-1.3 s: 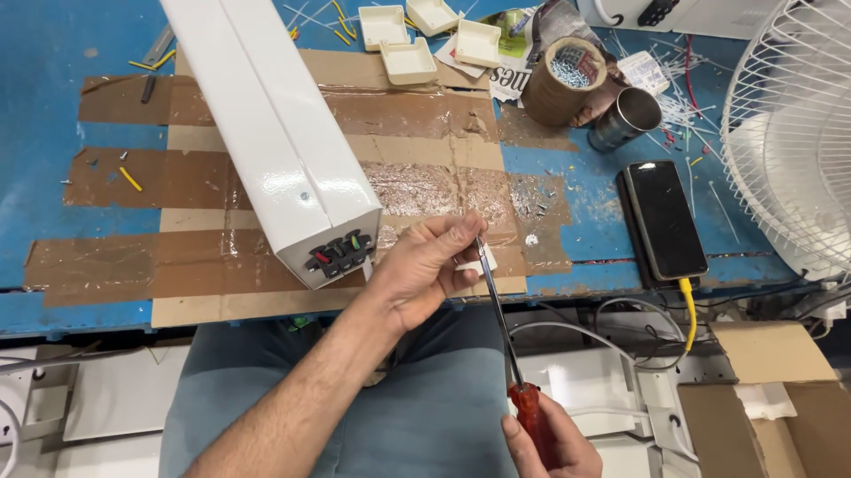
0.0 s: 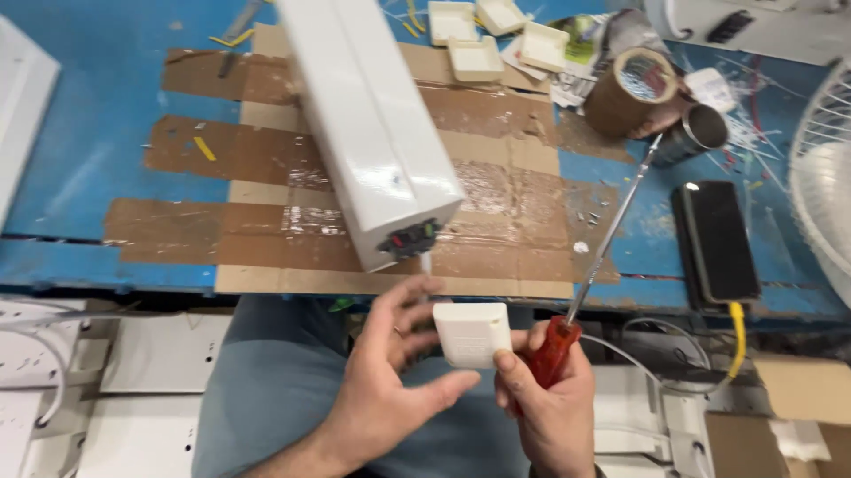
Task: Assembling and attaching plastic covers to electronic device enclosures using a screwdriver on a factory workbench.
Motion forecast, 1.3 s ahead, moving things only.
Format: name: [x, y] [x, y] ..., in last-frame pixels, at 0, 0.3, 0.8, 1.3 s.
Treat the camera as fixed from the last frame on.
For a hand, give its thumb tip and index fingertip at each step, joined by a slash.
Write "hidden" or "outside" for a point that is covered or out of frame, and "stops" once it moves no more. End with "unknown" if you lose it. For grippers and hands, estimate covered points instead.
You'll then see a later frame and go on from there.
red-handled screwdriver: [578, 300] [554, 323] [546, 415] [552, 418]
cream plastic cover: [472, 333] [446, 322] [437, 303] [441, 304]
small metal screw: [658, 138] [577, 172] [485, 300] [486, 312]
left hand: [472, 379]/[446, 293] [450, 349]/[454, 324] [440, 326]/[441, 313] [441, 327]/[435, 312]
right hand: [507, 356]/[532, 345] [514, 380]/[525, 358] [586, 460]/[568, 461] outside/[579, 452]

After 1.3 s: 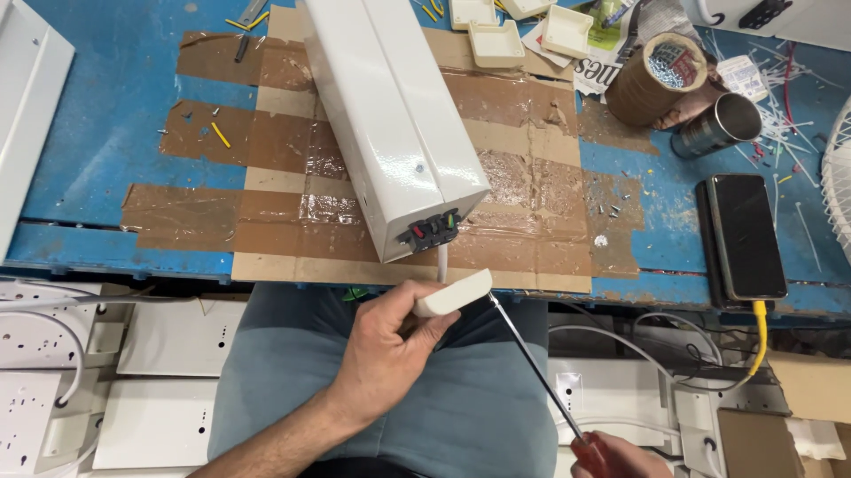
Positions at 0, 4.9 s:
red-handled screwdriver: [558, 405] [603, 347]
cream plastic cover: [453, 293] [415, 233]
left hand: [453, 317]/[447, 301] [476, 295]/[501, 288]
right hand: [588, 466]/[585, 440] [613, 389]/[582, 379]

